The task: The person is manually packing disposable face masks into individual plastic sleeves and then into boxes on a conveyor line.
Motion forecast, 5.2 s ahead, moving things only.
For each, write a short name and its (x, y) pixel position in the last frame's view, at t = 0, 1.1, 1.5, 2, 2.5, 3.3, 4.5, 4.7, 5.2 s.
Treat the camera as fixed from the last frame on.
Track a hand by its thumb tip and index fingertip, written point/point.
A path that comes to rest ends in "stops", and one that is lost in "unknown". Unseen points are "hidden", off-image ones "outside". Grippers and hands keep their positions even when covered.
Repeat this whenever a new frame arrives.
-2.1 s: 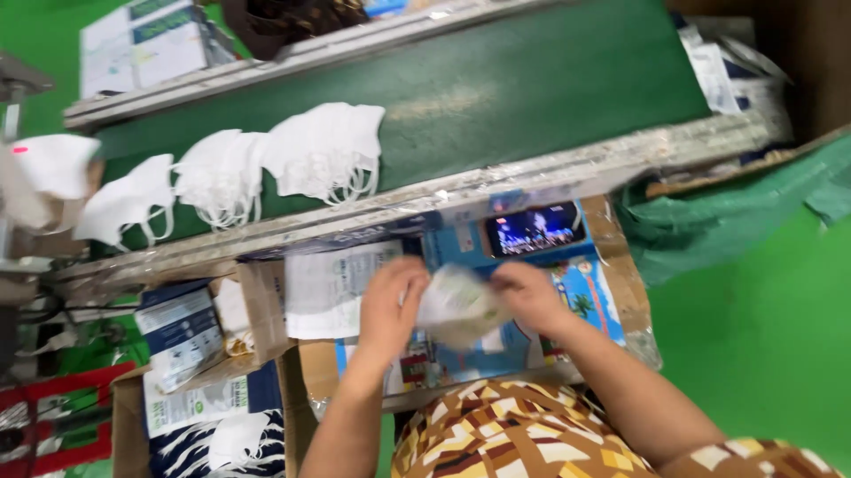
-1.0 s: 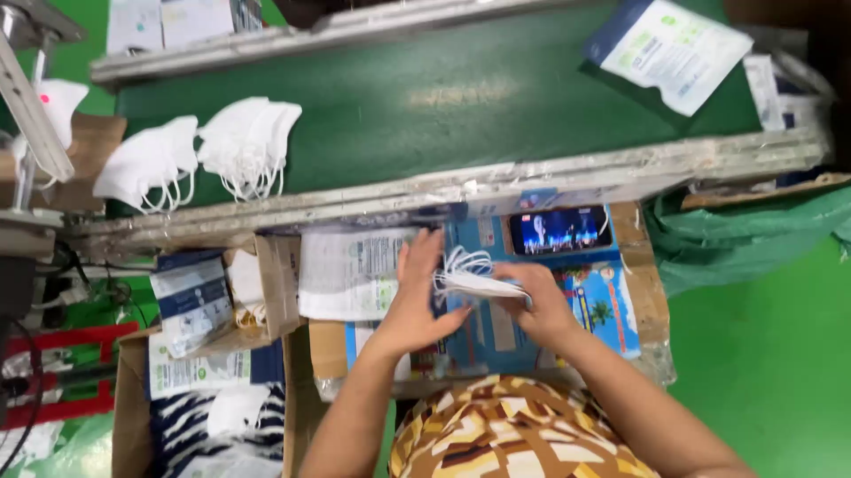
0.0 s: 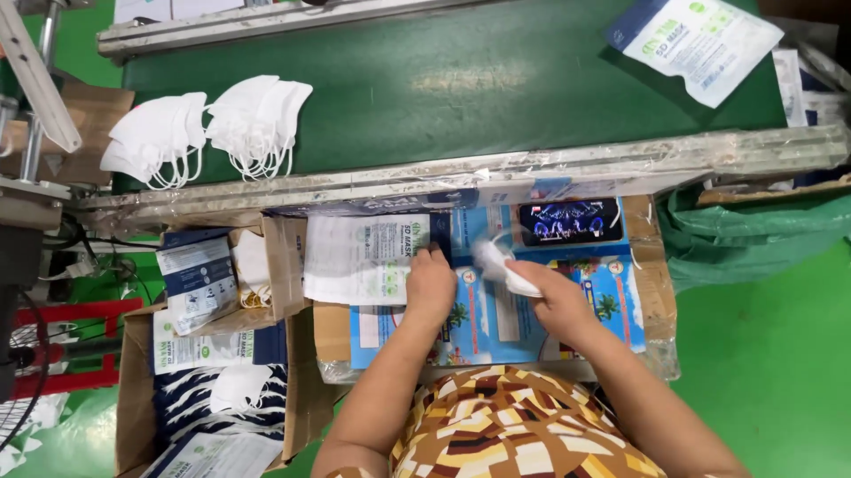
stack of white masks: (508, 272) (483, 305) hidden hidden hidden hidden hidden hidden hidden
white and navy mask pouch: (376, 259) (468, 318) (486, 315) (486, 314) (775, 44) stops
stack of white masks: (257, 121) (257, 121) (257, 121) (257, 121) (308, 96) (525, 273) (522, 268) (503, 288) hidden
white and navy mask pouch: hidden (423, 247) (423, 247) (423, 247) (423, 247) (423, 247) (459, 269) (479, 292) (480, 316)
left hand: (441, 268)/(433, 247) (468, 283)/(463, 275) (461, 284)/(458, 279) (447, 278)/(446, 273) (324, 134)/(314, 113) (495, 306)/(505, 251) (490, 288)/(483, 289) (471, 271)/(469, 260) (472, 285)/(469, 276)
right hand: (533, 294)/(514, 264) (478, 325)/(468, 312) (481, 312)/(478, 296) (504, 290)/(503, 285) (542, 270)/(529, 260) (511, 292)/(516, 258) (507, 283)/(505, 279) (493, 317)/(484, 306) (497, 314)/(492, 298)

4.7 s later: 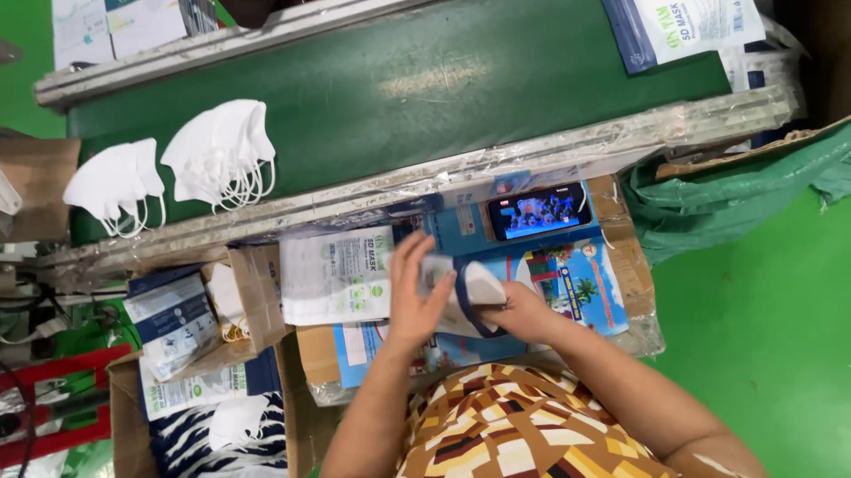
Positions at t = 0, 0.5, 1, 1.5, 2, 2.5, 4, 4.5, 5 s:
white and navy mask pouch: (449, 297) (453, 321) (455, 324) (614, 24) (614, 24) (614, 24) (614, 24) hidden hidden
stack of white masks: (219, 153) (219, 153) (219, 153) (227, 131) (441, 275) (472, 287) (469, 286) (467, 324) hidden
white and navy mask pouch: (340, 275) (340, 275) (340, 275) (340, 275) (340, 275) (340, 275) (424, 294) (425, 326) (441, 308)
left hand: (448, 273)/(444, 262) (450, 288)/(446, 279) (442, 290)/(441, 284) (255, 156)/(229, 137) (434, 304)/(408, 241) (456, 318)/(454, 254) (436, 276)/(424, 255) (445, 283)/(445, 285) (440, 273)/(435, 278)
right hand: (478, 315)/(468, 305) (480, 312)/(473, 297) (484, 299)/(485, 294) (544, 267)/(529, 259) (482, 282)/(480, 257) (474, 301)/(469, 281) (469, 298)/(464, 296) (474, 334)/(465, 322) (465, 312)/(466, 307)

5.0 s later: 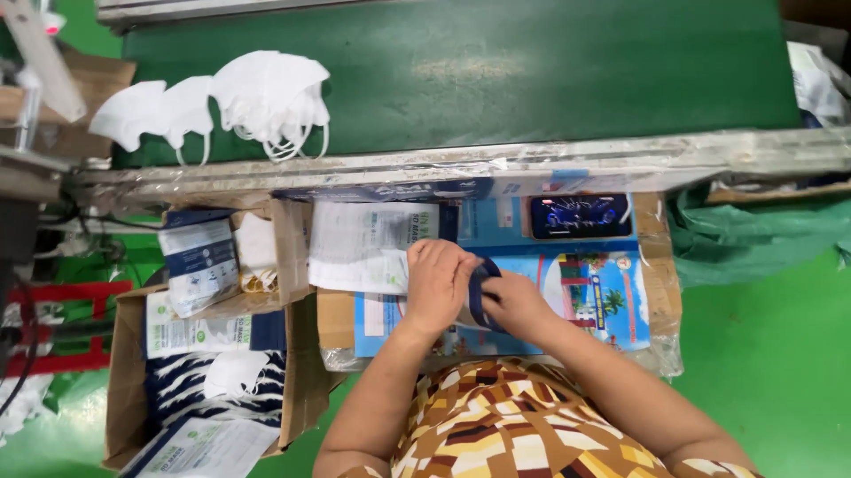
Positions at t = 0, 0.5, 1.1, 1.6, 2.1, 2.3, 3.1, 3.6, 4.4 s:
white and navy mask pouch: (465, 295) (483, 310) (556, 177) (683, 24) (683, 24) (683, 24) (683, 24) hidden hidden
stack of white masks: (273, 97) (273, 97) (273, 97) (278, 84) (472, 235) (495, 257) (498, 281) (596, 267) (493, 275)
white and navy mask pouch: (375, 244) (375, 244) (375, 244) (375, 244) (375, 244) (375, 244) (375, 244) (385, 251) (413, 266)
left hand: (474, 259)/(467, 263) (467, 298)/(460, 291) (391, 264)/(367, 244) (305, 121)/(277, 91) (448, 253)/(455, 231) (467, 278)/(447, 220) (473, 296)/(484, 250) (465, 265)/(456, 257) (475, 271)/(469, 262)
right hand: (483, 303)/(484, 298) (488, 289)/(483, 280) (573, 215)/(562, 219) (497, 287)/(495, 280) (519, 257)/(512, 218) (527, 271)/(521, 248) (495, 292)/(492, 264) (552, 265)/(547, 255) (504, 282)/(502, 266)

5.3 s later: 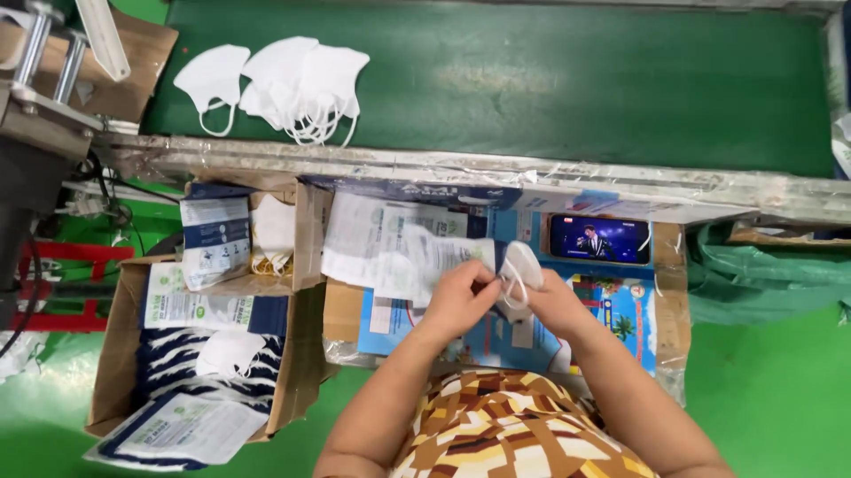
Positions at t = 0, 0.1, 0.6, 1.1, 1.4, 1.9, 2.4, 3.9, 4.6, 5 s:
white and navy mask pouch: (449, 263) (466, 272) (489, 311) (498, 308) (534, 233) (765, 48) stops
stack of white masks: (306, 86) (306, 86) (306, 86) (306, 86) (306, 86) (383, 68) (510, 274) (506, 279) (699, 345) (512, 289)
white and navy mask pouch: (406, 232) (406, 232) (406, 232) (406, 232) (406, 232) (406, 232) (406, 232) (406, 232) (406, 232) (434, 248)
left hand: (497, 283)/(487, 283) (493, 279)/(488, 271) (499, 277)/(499, 275) (496, 285)/(491, 283) (446, 205)/(432, 177) (377, 117)/(381, 101) (488, 297)/(489, 222) (486, 307)/(501, 244) (475, 265)/(470, 239) (464, 248)/(458, 247)
right hand: (511, 286)/(508, 280) (511, 296)/(504, 292) (500, 320)/(493, 308) (507, 290)/(503, 280) (581, 250)/(565, 239) (568, 265)/(555, 251) (520, 296)/(522, 266) (493, 314)/(517, 252) (579, 296)/(562, 287) (526, 305)/(516, 284)

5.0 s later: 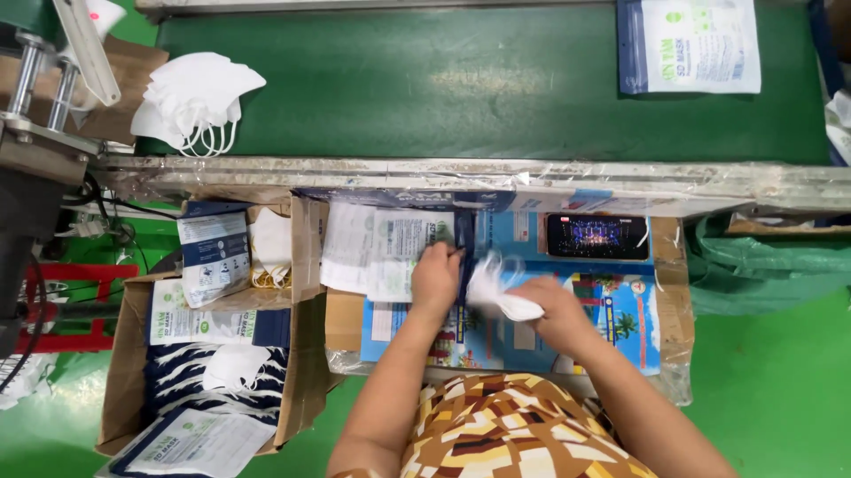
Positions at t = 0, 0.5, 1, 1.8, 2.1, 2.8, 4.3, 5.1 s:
stack of white masks: (503, 295) (512, 272) hidden hidden hidden hidden hidden hidden
white and navy mask pouch: (410, 256) (440, 273) (480, 306) (676, 156) (767, 61) stops
stack of white masks: (194, 100) (194, 100) (194, 100) (194, 100) (194, 100) (327, 51) (496, 270) (507, 287)
white and navy mask pouch: hidden (402, 244) (402, 244) (453, 270) (395, 251) stops
left hand: (458, 255)/(453, 255) (487, 289)/(480, 291) (474, 276)/(472, 272) (439, 275)/(423, 242) (386, 262)/(374, 236) (339, 99)/(334, 76) (432, 281)/(436, 269) (479, 304)/(489, 254)
right hand: (521, 310)/(510, 290) (504, 281)/(504, 279) (496, 329)/(490, 306) (629, 246)/(609, 245) (550, 278)/(541, 274) (508, 284)/(508, 276) (511, 291)/(507, 269) (490, 312)/(497, 277)

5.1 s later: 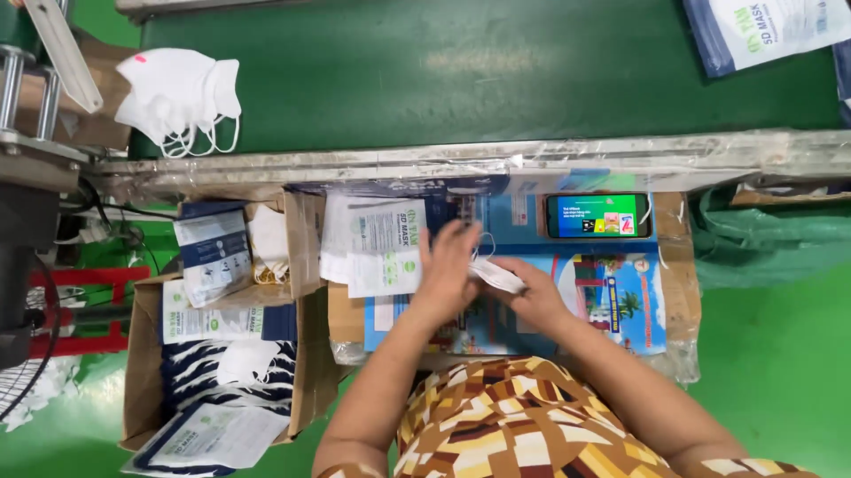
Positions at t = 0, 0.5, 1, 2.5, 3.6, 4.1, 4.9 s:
stack of white masks: (496, 275) (689, 332) (492, 291) hidden hidden hidden hidden
white and navy mask pouch: (390, 248) (390, 248) (388, 251) (481, 300) (749, 26) stops
stack of white masks: (179, 100) (179, 100) (179, 100) (179, 100) (489, 264) (501, 272) (501, 272)
left hand: (477, 292)/(483, 241) (438, 261)/(428, 252) (429, 244)/(420, 245) (450, 254)/(450, 252) (474, 291)/(458, 215) (495, 298)/(499, 245) (441, 264)/(434, 238)
right hand: (489, 299)/(493, 263) (533, 284)/(527, 276) (503, 304)/(496, 289) (517, 274)/(518, 268) (513, 281)/(512, 254) (489, 296)/(502, 247) (528, 292)/(504, 258)

